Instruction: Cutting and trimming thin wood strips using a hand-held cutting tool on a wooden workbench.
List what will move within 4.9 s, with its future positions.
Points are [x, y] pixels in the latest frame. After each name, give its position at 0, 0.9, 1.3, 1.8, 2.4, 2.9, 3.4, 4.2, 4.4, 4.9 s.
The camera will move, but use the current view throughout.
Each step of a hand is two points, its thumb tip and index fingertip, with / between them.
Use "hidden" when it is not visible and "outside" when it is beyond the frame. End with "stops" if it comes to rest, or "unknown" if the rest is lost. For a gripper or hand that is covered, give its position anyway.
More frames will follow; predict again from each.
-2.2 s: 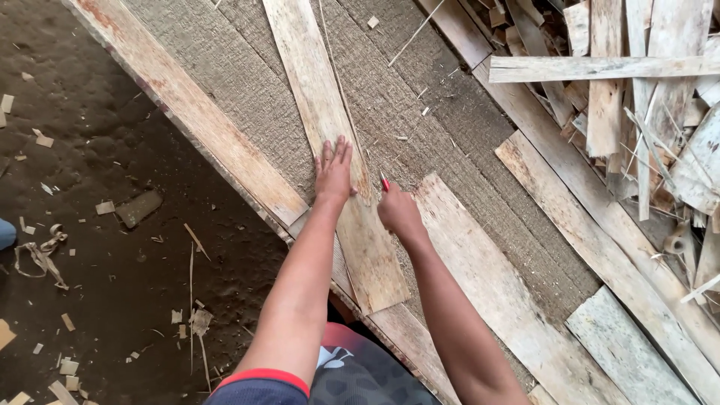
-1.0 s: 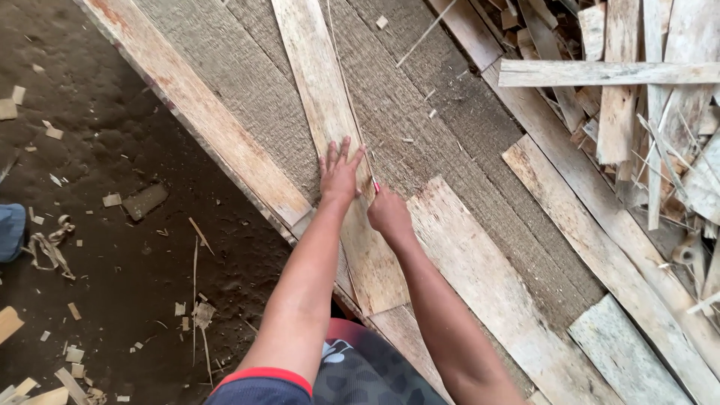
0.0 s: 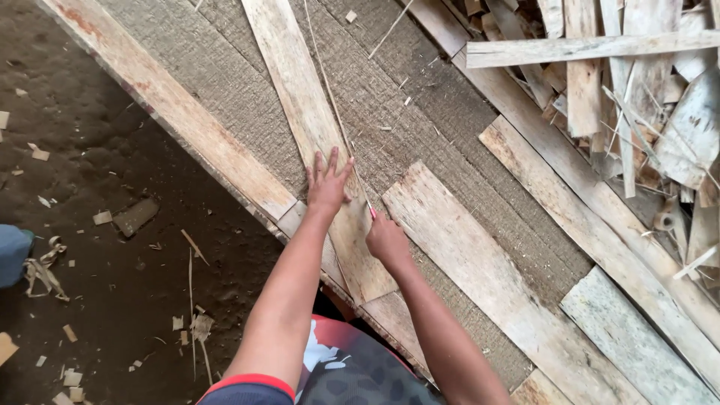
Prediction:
red utility knife: [372, 213] [385, 249] [388, 253] [396, 276] [407, 303] [405, 306] [402, 303] [414, 287] [403, 271] [427, 255]
long pale wood strip with a brown stain: [309, 110] [312, 121] [318, 129] [320, 133] [324, 139] [324, 134] [325, 144] [325, 143] [320, 130] [314, 113]
long thin wood sliver: [325, 79] [325, 79] [325, 79] [325, 79] [325, 79] [325, 79] [325, 79] [325, 79] [325, 79] [388, 88]
left hand: [349, 202]/[352, 160] [358, 224]/[366, 187] [373, 250]/[373, 208] [372, 246]/[373, 205] [372, 247]/[374, 207] [368, 237]/[373, 209] [396, 274]/[397, 241] [370, 252]/[365, 220] [358, 250]/[344, 219] [327, 214]/[313, 196]
right hand: [374, 227]/[375, 231] [388, 263]/[386, 266] [390, 268]/[388, 269] [400, 294]/[398, 293] [410, 322]/[407, 320] [409, 320]/[407, 322] [404, 313]/[404, 315] [405, 295]/[411, 291] [390, 285]/[400, 275] [412, 267]/[413, 261]

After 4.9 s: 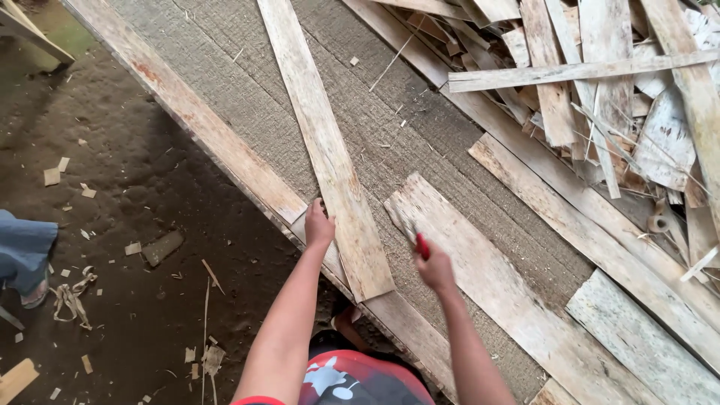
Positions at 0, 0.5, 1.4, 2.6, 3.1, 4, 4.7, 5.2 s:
red utility knife: [423, 246] [412, 233] [399, 233] [384, 234] [429, 234] [376, 220] [381, 217] [373, 220]
long pale wood strip with a brown stain: [322, 129] [321, 129] [330, 121] [318, 120] [300, 119] [297, 119] [303, 127] [298, 125]
long thin wood sliver: [426, 119] [536, 111] stops
left hand: [333, 217]/[320, 201] [333, 210]/[322, 201] [330, 175]/[325, 165] [311, 185]/[307, 167] [307, 185]/[296, 165] [303, 189]/[293, 169] [296, 188]/[294, 175] [298, 192]/[292, 183]
right hand: [410, 258]/[410, 253] [391, 241]/[395, 233] [379, 242]/[386, 238] [364, 244]/[369, 233] [407, 232]/[416, 230] [357, 228]/[364, 221] [363, 228]/[369, 222] [358, 234]/[361, 228]

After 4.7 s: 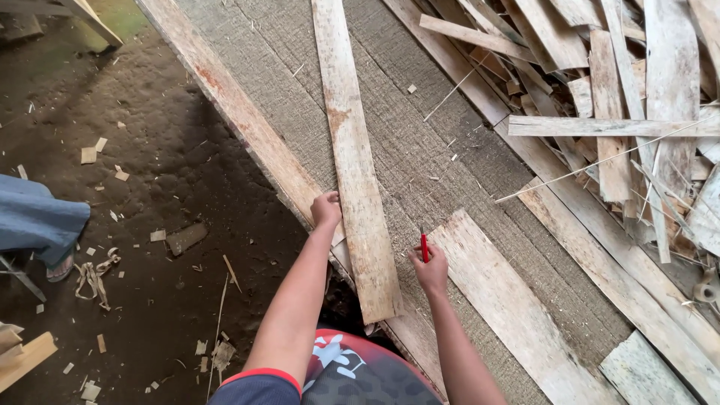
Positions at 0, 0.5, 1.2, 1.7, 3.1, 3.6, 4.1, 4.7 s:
red utility knife: [424, 247] [414, 250] [421, 233] [391, 148] [365, 116] [369, 125] [375, 143] [377, 149]
long pale wood strip with a brown stain: [352, 146] [350, 145] [349, 135] [346, 128] [347, 120] [347, 128] stops
left hand: [338, 205]/[338, 193] [341, 211]/[336, 201] [348, 200]/[340, 179] [353, 138]/[352, 111] [353, 138]/[352, 100] [355, 144]/[358, 119] [363, 162]/[362, 132] [363, 166]/[362, 132]
right hand: [404, 257]/[410, 251] [399, 261]/[402, 256] [408, 246]/[410, 237] [386, 152]/[383, 163] [364, 128]/[368, 137] [368, 136]/[370, 146] [373, 149]/[378, 157] [378, 156]/[380, 163]

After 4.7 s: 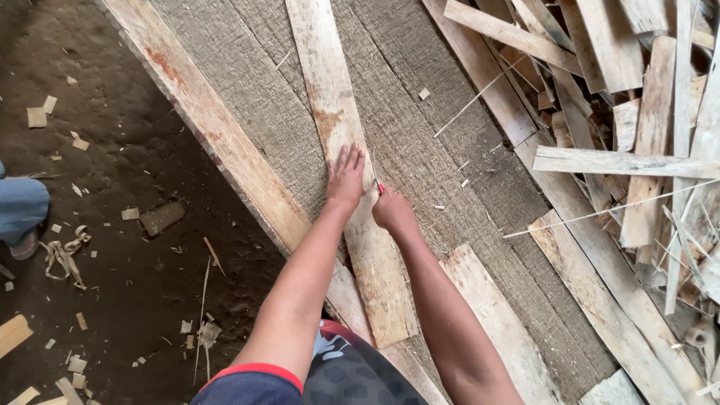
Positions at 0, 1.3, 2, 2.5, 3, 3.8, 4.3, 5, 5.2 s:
red utility knife: [380, 188] [391, 227] [398, 252] [406, 282] [411, 303] [421, 337] [435, 347] [424, 280] [418, 271]
left hand: [362, 195]/[362, 154] [376, 240]/[378, 206] [383, 266]/[383, 227] [385, 266]/[384, 229] [389, 292]/[391, 251] [394, 302]/[398, 265] [395, 304]/[401, 267] [377, 288]/[373, 262] [360, 265]/[361, 245]
right hand: [381, 201]/[382, 203] [391, 237]/[393, 237] [398, 266]/[400, 265] [407, 296]/[408, 294] [413, 320]/[411, 317] [421, 354]/[419, 351] [424, 364]/[427, 361] [406, 290]/[416, 290] [400, 284]/[405, 283]

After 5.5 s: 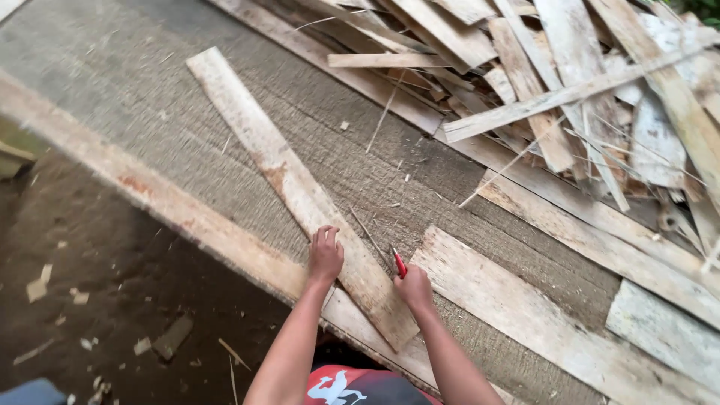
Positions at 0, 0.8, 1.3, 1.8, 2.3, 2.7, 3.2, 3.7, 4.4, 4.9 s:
red utility knife: [401, 266] [494, 202] [501, 179] [444, 148] [523, 81] [487, 132] [458, 141] [449, 262] [443, 332] [428, 333]
long pale wood strip with a brown stain: [297, 189] [287, 179] stops
short narrow wood sliver: [369, 234] [460, 217] [480, 194] [419, 182] [496, 78] stops
thin straight wood splinter: [385, 113] [385, 113] [387, 98] [468, 89] [485, 24] [485, 24] [485, 24] [485, 24] hidden hidden
small square wood chip: [344, 125] [344, 125] [344, 125] [344, 125] [344, 125] [337, 126] [401, 112] hidden hidden hidden
left hand: [338, 244]/[339, 232] [389, 183]/[396, 175] [377, 136]/[371, 129] [405, 162]/[409, 158] [350, 131]/[342, 118] [342, 130]/[337, 127] [404, 120]/[399, 115] [414, 205]/[421, 199] [363, 262]/[371, 253] [361, 275]/[370, 261]
right hand: [391, 281]/[394, 280] [479, 192]/[484, 198] [487, 174]/[488, 181] [426, 145]/[431, 147] [524, 47]/[522, 75] [477, 119]/[480, 127] [447, 130]/[443, 139] [438, 257]/[439, 257] [427, 329]/[431, 327] [410, 329]/[418, 329]

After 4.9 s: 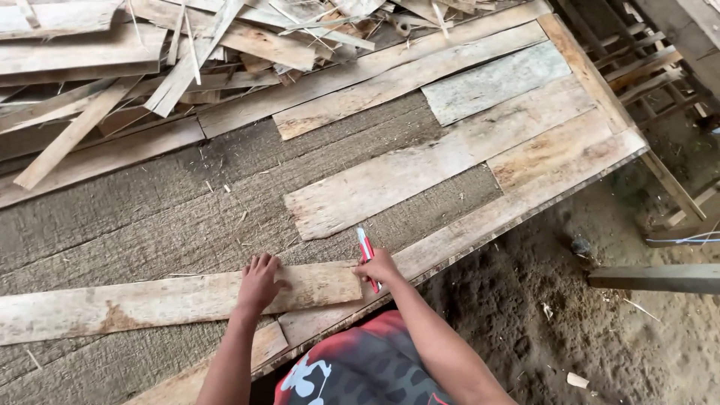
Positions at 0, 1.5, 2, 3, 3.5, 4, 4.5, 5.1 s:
red utility knife: [368, 259] [435, 220] [515, 184] [518, 180] [504, 175] [404, 166] [298, 147] [292, 144]
long pale wood strip with a brown stain: [141, 305] [207, 304] [324, 263] [349, 252] [314, 257] [194, 262] [73, 222] [69, 215]
left hand: [287, 286]/[279, 270] [335, 278]/[321, 232] [412, 251]/[393, 206] [417, 246]/[404, 212] [404, 244]/[394, 204] [278, 248]/[268, 209] [171, 216]/[156, 183] [170, 197]/[163, 172]
right hand: [355, 272]/[360, 265] [422, 226]/[425, 222] [499, 191]/[504, 187] [506, 190]/[509, 184] [489, 183]/[491, 179] [391, 176]/[396, 172] [287, 156]/[290, 151] [282, 154]/[286, 149]

